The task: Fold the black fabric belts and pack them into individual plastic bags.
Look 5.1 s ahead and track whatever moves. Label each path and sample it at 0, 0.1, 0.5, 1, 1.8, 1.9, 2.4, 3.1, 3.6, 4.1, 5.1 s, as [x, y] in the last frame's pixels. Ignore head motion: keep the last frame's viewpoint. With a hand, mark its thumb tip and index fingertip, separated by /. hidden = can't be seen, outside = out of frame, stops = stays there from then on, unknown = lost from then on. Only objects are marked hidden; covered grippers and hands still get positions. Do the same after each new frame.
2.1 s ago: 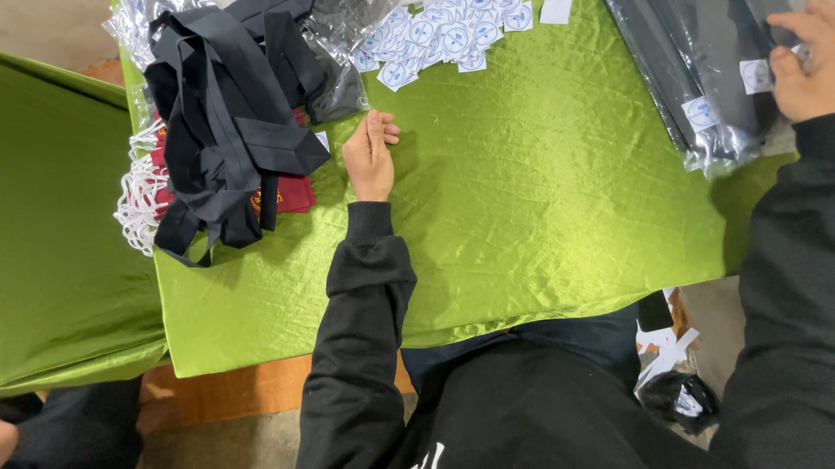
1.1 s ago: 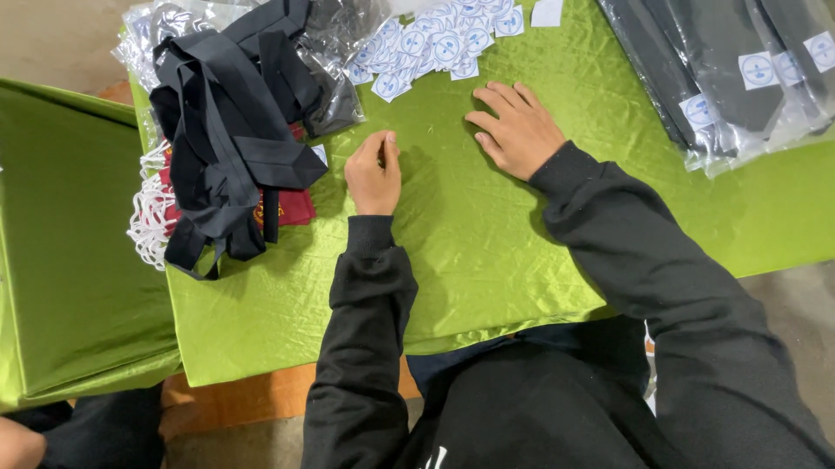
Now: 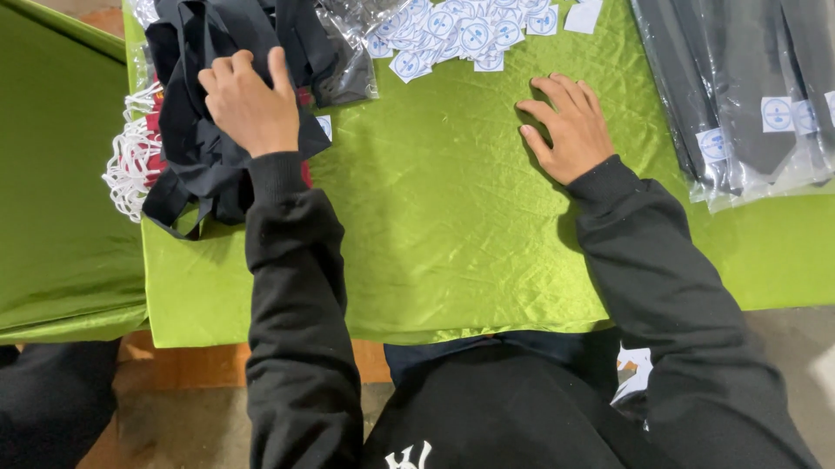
black fabric belt: [241, 46] [236, 52] [212, 63] [151, 80] [472, 96] [475, 85] [471, 117] [531, 153] [590, 106] [575, 108] [521, 100]
black fabric belt: hidden hidden hidden [320, 78] [320, 78] [320, 78] [320, 78] [320, 78] [307, 64] [244, 51] [244, 51]
left hand: [282, 59]/[256, 68] [304, 72]/[267, 88] [161, 38]/[166, 98] [43, 41]/[16, 12] [249, 46]/[240, 22] [165, 43]/[155, 20] [292, 102]/[287, 76] [496, 167]/[510, 158] [317, 114]/[293, 73] [359, 112]/[361, 95] [420, 139]/[345, 109]
right hand: [525, 129]/[522, 107] [525, 129]/[522, 108] [523, 129]/[521, 107] [521, 131]/[520, 110] [617, 96]/[602, 121] [658, 65]/[654, 114] [612, 93]/[626, 74] [490, 177]/[496, 115] [598, 70]/[614, 87] [582, 75]/[583, 87] [546, 99]/[541, 83]

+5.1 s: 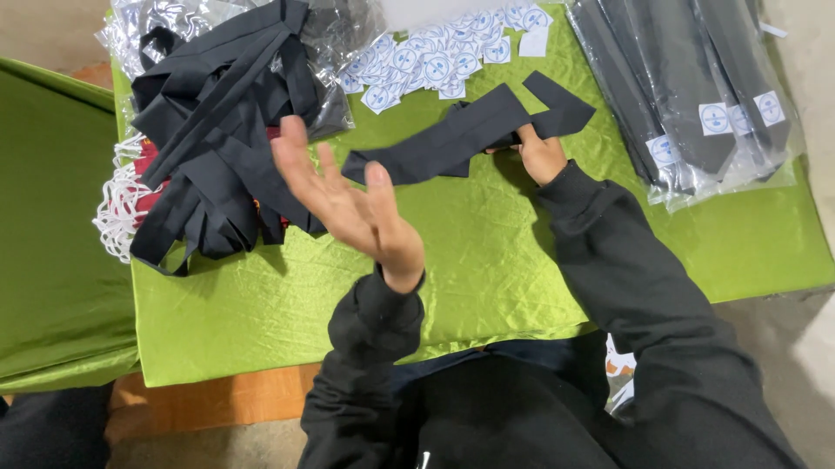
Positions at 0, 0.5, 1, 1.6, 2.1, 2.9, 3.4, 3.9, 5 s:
black fabric belt: [483, 124] [478, 131] [477, 133] [480, 118] [501, 97] [483, 147] [412, 149] [448, 216] [428, 169]
left hand: [379, 166]/[308, 143] outside [655, 420]/[660, 423] [504, 140]/[494, 112] [501, 150]/[500, 114] [398, 168]/[409, 128] [240, 154]/[211, 140] [372, 173]/[392, 129] [540, 193]/[519, 141]
right hand: [512, 120]/[506, 106] [511, 123]/[502, 116] [508, 121]/[499, 121] [494, 134]/[490, 134] [535, 100]/[526, 100] [563, 90]/[554, 93] [585, 80]/[576, 81] [548, 98]/[556, 99] [553, 86]/[547, 126]

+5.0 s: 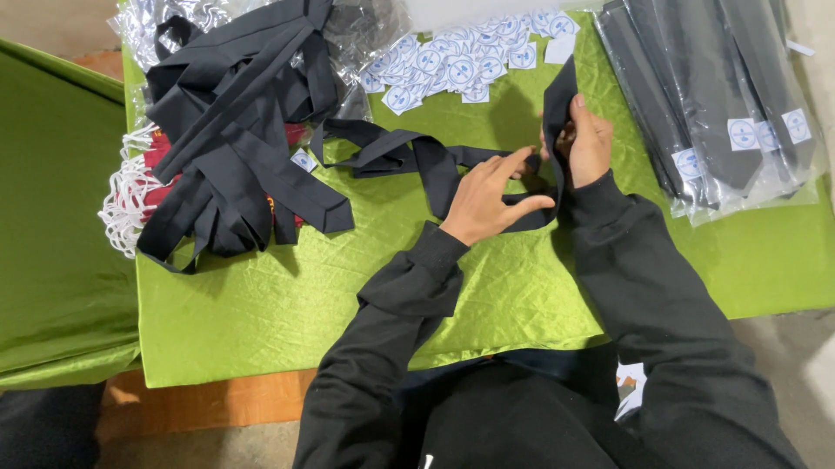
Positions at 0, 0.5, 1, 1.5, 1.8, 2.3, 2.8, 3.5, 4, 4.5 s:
black fabric belt: [437, 172] [435, 175] [443, 188] [433, 111] [424, 128] [441, 111] [441, 111] [443, 113] [458, 110] [459, 109]
left hand: [550, 200]/[529, 148] [527, 218]/[531, 189] [568, 243]/[552, 211] [415, 146]/[339, 138] [504, 182]/[506, 176] [504, 176]/[499, 148] [478, 168]/[491, 155] [501, 182]/[489, 138] [510, 203]/[499, 140] [485, 165]/[495, 159]
right hand: [564, 94]/[556, 133] [579, 92]/[584, 100] [596, 110]/[582, 118] [564, 119]/[561, 121] [539, 118]/[533, 149] [497, 188]/[510, 196] [496, 185]/[498, 183] [522, 140]/[524, 162] [500, 157]/[504, 159] [502, 155]/[508, 165]

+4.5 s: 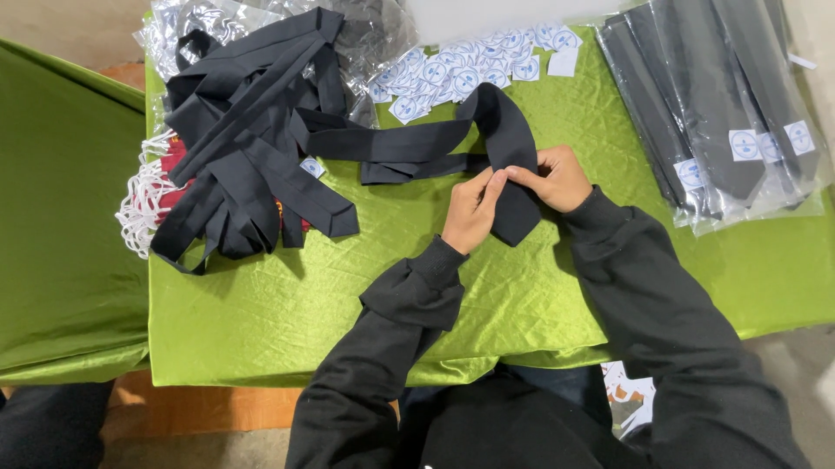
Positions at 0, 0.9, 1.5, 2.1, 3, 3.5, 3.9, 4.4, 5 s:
black fabric belt: [470, 124] [468, 133] [436, 150] [440, 169] [440, 186] [435, 178] [428, 188] [440, 186] [437, 183]
left hand: [495, 179]/[505, 173] [484, 176]/[476, 145] [457, 168]/[425, 134] [446, 159]/[454, 144] [476, 173]/[471, 152] [467, 169]/[466, 149] [479, 177]/[483, 149] [476, 175]/[471, 141] [464, 167]/[472, 152]
right hand: [511, 169]/[517, 178] [504, 172]/[504, 174] [546, 127]/[544, 143] [586, 113]/[585, 84] [541, 125]/[527, 137] [529, 143]/[526, 139] [494, 167]/[496, 157] [542, 128]/[534, 152] [525, 127]/[526, 145]

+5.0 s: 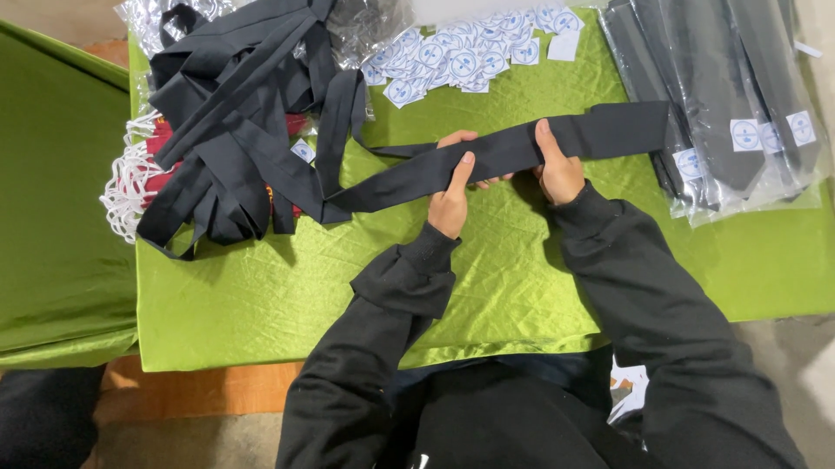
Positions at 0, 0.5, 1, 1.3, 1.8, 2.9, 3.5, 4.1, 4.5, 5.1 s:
black fabric belt: [437, 169] [431, 175] [433, 178] [436, 180] [449, 187] [453, 194] [483, 151] [493, 148] [496, 141] [499, 132]
left hand: [466, 153]/[474, 137] [464, 155]/[480, 143] [469, 159]/[489, 150] [473, 160]/[494, 151] [494, 166]/[514, 159] [489, 172]/[512, 167] [465, 155]/[475, 143] [474, 139]/[484, 127] [463, 133]/[466, 120] [464, 127]/[463, 115]
right hand: [529, 113]/[529, 131] [535, 134]/[521, 161] [523, 142]/[537, 137] [524, 153]/[536, 143] [539, 157]/[544, 178] [541, 169]/[541, 165] [520, 153]/[526, 168] [503, 135]/[504, 137] [516, 125]/[506, 148] [520, 105]/[499, 135]

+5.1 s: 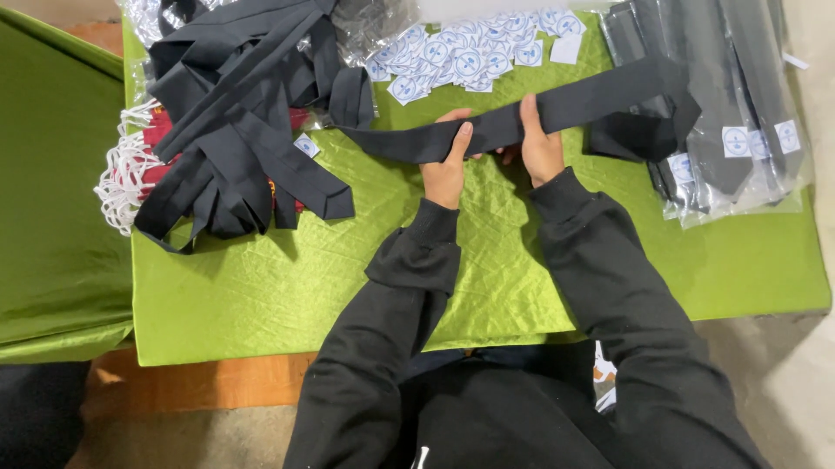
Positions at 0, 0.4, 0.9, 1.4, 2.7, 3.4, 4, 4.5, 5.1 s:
black fabric belt: [502, 128] [517, 129] [537, 127] [564, 124] [587, 115] [607, 116] [603, 99] [603, 123] [605, 131]
left hand: [468, 122]/[468, 109] [467, 123]/[465, 111] [483, 126]/[477, 110] [475, 122]/[472, 111] [470, 121]/[478, 112] [474, 122]/[486, 116] [478, 122]/[491, 114] [474, 122]/[488, 114] [475, 126]/[494, 119]
right hand: [524, 100]/[502, 131] [548, 102]/[523, 129] [509, 128]/[510, 149] [531, 110]/[519, 130] [526, 119]/[510, 135] [507, 124]/[508, 125] [508, 119]/[508, 137] [544, 105]/[518, 134] [522, 115]/[510, 143]

